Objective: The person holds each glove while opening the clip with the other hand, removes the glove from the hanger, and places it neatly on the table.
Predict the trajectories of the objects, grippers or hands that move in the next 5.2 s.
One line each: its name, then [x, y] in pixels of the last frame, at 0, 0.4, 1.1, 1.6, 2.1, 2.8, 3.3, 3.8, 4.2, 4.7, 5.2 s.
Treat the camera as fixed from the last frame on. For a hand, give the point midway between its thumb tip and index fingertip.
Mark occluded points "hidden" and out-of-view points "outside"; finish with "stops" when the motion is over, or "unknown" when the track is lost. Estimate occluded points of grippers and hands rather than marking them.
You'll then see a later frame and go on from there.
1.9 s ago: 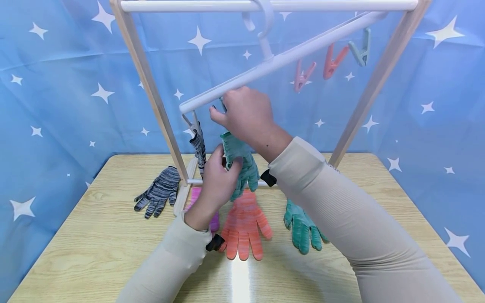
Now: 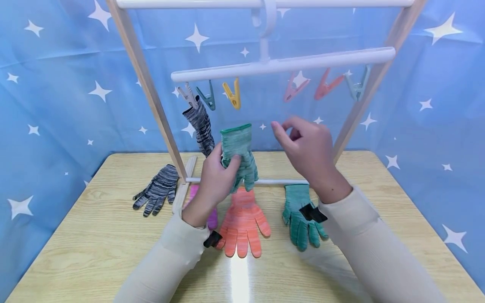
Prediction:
green knit glove: [239, 157] [242, 157] [247, 156] [251, 160] [244, 172] [230, 190] [211, 211] [196, 228] [190, 236] [176, 245] [179, 246]
left hand: [244, 149] [245, 148] [246, 149] [246, 152] [230, 162] [188, 184] [170, 201] [161, 213] [158, 227] [150, 236] [144, 241]
right hand: [282, 130] [319, 149] [343, 146] [338, 154] stops

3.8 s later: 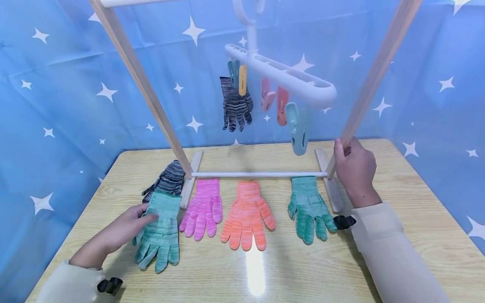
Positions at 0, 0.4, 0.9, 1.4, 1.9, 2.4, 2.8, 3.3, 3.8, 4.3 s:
green knit glove: [161, 230] [158, 238] [152, 245] [155, 246] [153, 258] stops
left hand: [167, 208] [165, 222] [157, 230] [152, 235] [155, 215] [199, 194] [218, 175] [223, 146] [224, 126] [224, 109]

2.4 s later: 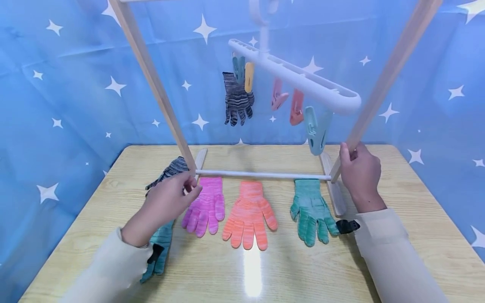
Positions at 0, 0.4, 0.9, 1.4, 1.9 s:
left hand: [202, 191] [222, 173] [228, 145] [230, 125] [231, 108]

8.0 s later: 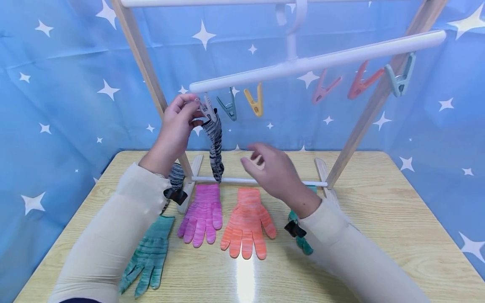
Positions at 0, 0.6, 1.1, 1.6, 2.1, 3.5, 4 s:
black and gray striped glove: [214, 143] [214, 143] [219, 158] [220, 159] [217, 159] [220, 161] [227, 165]
right hand: [249, 154] [213, 133] [215, 132] [219, 136] [217, 138] [218, 143] [225, 145]

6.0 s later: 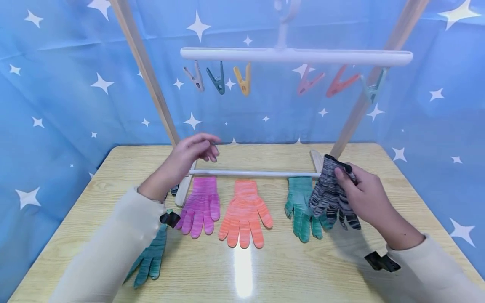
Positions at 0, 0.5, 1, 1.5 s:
black and gray striped glove: [334, 194] [359, 200] [364, 201] [364, 207]
left hand: [221, 142] [233, 182] [231, 185] [229, 187]
right hand: [343, 176] [377, 182] [371, 181] [365, 186]

